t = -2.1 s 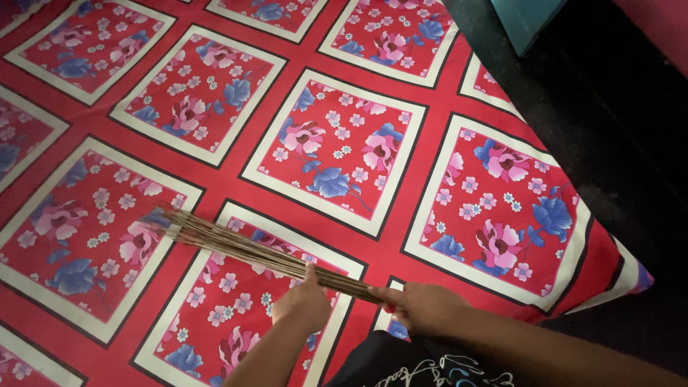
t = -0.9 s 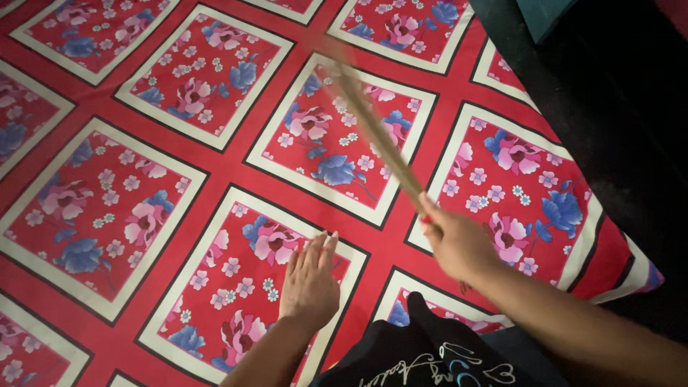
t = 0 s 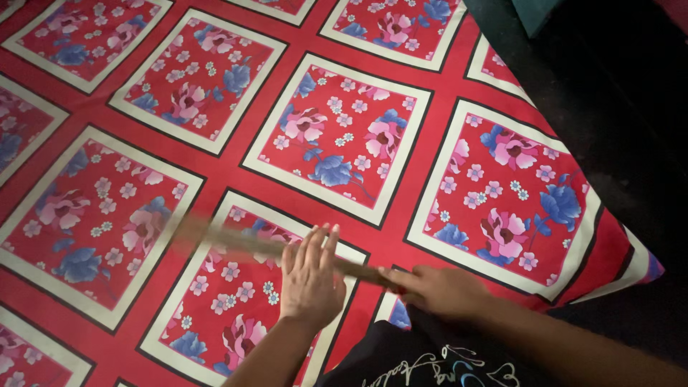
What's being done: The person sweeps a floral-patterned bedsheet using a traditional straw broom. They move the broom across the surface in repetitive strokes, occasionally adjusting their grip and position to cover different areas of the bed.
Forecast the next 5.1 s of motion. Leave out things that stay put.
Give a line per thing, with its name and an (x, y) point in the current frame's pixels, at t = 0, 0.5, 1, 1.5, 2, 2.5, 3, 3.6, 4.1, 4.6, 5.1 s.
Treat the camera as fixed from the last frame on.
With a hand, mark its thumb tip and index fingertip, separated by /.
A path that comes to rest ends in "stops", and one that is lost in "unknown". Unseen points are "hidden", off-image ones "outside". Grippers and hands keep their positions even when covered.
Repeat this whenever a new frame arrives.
straw hand broom: (306, 256) (271, 272) (273, 268) (270, 256) (245, 237) (279, 244) (273, 260) (271, 253) (257, 240) (387, 169) (356, 349)
left hand: (335, 276)/(332, 227) (349, 269)/(343, 264) (364, 274)/(365, 264) (377, 266)/(380, 262) (386, 271)/(388, 267) (382, 276)/(380, 271) (357, 264)/(357, 262) (349, 255)/(346, 253) (327, 260)/(328, 256) (321, 288)/(327, 263) (369, 339)/(363, 307)
right hand: (403, 301)/(382, 269) (426, 240)/(431, 227) (400, 242)/(398, 261) (456, 213)/(424, 224) (419, 311)/(414, 289) (413, 293)/(408, 285) (405, 290)/(411, 262) (396, 272)/(410, 254) (402, 296)/(366, 256) (463, 243)/(458, 209) (463, 321)/(438, 307)

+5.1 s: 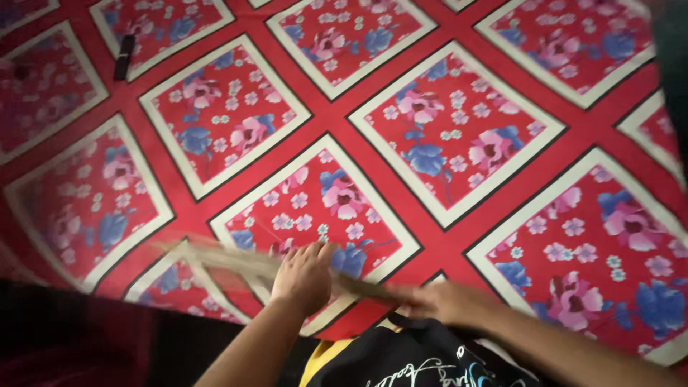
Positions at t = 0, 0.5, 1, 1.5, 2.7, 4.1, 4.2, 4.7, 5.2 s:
straw hand broom: (312, 276) (283, 338) (342, 223) (318, 192) (191, 209) (193, 199) (181, 212) (168, 218) (234, 187)
small black tube with silver band: (125, 58) (125, 58) (125, 58) (125, 58) (125, 58) (125, 58) (125, 58) (98, 31) outside
left hand: (323, 269)/(334, 245) (317, 306)/(325, 268) (296, 315)/(304, 277) (236, 314)/(247, 280) (181, 304)/(188, 272) outside/(13, 142) outside/(15, 135) outside outside
right hand: (411, 307)/(400, 289) (376, 338)/(383, 327) (388, 278)/(377, 262) (369, 274)/(379, 258) (305, 256)/(304, 239) (251, 237)/(249, 216) (258, 239)/(256, 220) (193, 265)/(202, 255) (201, 284)/(226, 276)

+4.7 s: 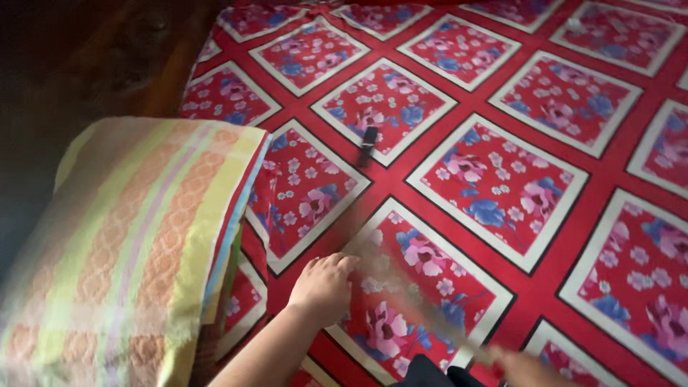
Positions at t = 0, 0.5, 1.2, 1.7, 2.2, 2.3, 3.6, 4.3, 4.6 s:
straw hand broom: (430, 314) (524, 279) (450, 355) (537, 341) (671, 373) outside (451, 309) (482, 262) outside
small black tube with silver band: (367, 147) (307, 156) stops
left hand: (347, 283)/(354, 261) (311, 296)/(320, 269) (317, 312)/(331, 285) (343, 325)/(358, 298) (396, 329)/(406, 303) (404, 330)/(415, 302) (390, 337)/(397, 311) (396, 324)/(399, 285) (393, 317)/(397, 284)
right hand: (490, 370)/(485, 356) outside/(555, 386) outside outside outside outside outside/(523, 359) (576, 339)/(571, 310) (599, 376)/(542, 359)

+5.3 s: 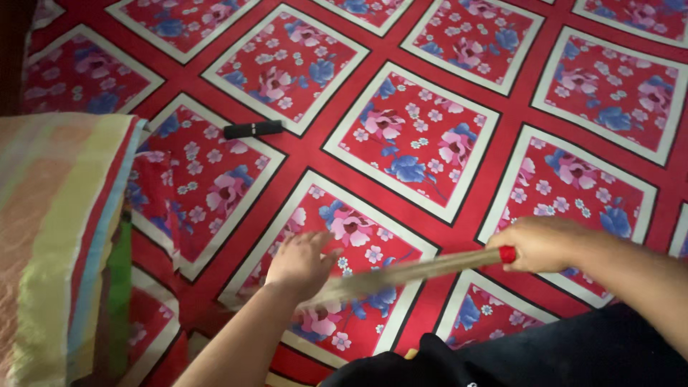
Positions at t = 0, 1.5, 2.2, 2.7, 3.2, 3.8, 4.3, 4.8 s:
straw hand broom: (398, 275) (304, 262) (490, 186) (480, 182) (381, 189) (436, 130) (356, 164) (386, 137)
small black tube with silver band: (253, 129) (253, 129) (253, 129) (253, 129) (253, 129) (253, 129) (261, 100) (253, 106)
left hand: (339, 253)/(328, 235) (364, 297)/(365, 292) (352, 272)/(363, 257) (373, 249)/(380, 226) (365, 244)/(371, 221) (366, 223)/(369, 202) (367, 222)/(365, 203) (375, 197)/(384, 164)
right hand: (506, 270)/(491, 260) (388, 300)/(424, 328) (497, 259)/(507, 226) (503, 246)/(507, 223) (437, 247)/(426, 217) (455, 184)/(456, 156) (445, 206)/(420, 178) (432, 184)/(427, 165)

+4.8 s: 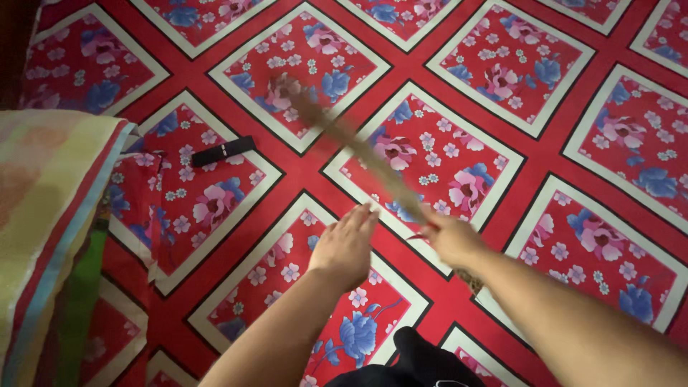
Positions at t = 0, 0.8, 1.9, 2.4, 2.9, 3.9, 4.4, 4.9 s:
straw hand broom: (382, 172) (487, 200) (562, 314) (366, 262) (374, 252) (268, 278) (308, 255) (498, 305)
left hand: (357, 246)/(373, 209) (355, 250)/(363, 217) (318, 268)/(343, 242) (314, 294)/(345, 274) (316, 293)/(348, 262) (298, 342)/(312, 332) (295, 300)/(330, 285) (289, 312)/(312, 293)
right hand: (426, 231)/(424, 207) (508, 270)/(506, 252) (522, 380)/(557, 370) outside/(400, 351) (379, 381)/(401, 338) outside/(336, 357) (347, 386)/(367, 352) (461, 367)/(489, 351)

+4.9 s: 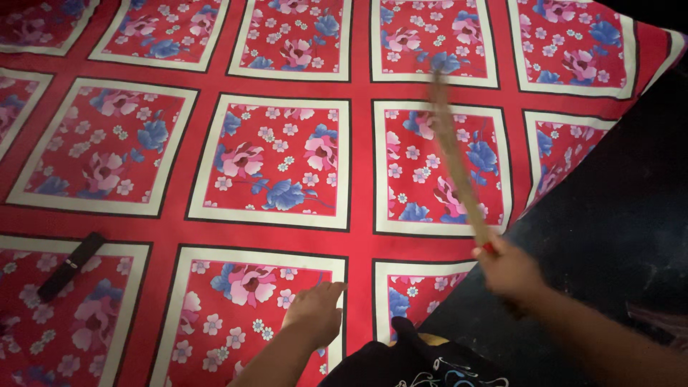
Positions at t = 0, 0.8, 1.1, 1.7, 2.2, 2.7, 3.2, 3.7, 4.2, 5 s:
straw hand broom: (468, 193) (519, 184) (324, 236) (351, 184) (306, 233) (321, 254) (448, 126) (380, 191) (351, 219) (367, 201)
left hand: (338, 311)/(343, 285) (327, 295)/(324, 264) (330, 274)/(329, 240) (371, 246)/(386, 205) (363, 273)/(373, 243) (376, 264)/(383, 246) (406, 239)/(400, 206) (402, 239)/(400, 214) (400, 225)/(397, 192) (400, 226)/(393, 193)
right hand: (476, 250)/(482, 228) (508, 226)/(529, 207) (419, 292)/(407, 257) (395, 265)/(391, 228) (408, 280)/(387, 256) (437, 270)/(410, 252) (481, 176)/(475, 149) (458, 215)/(445, 205) (442, 238)/(424, 227) (449, 233)/(427, 211)

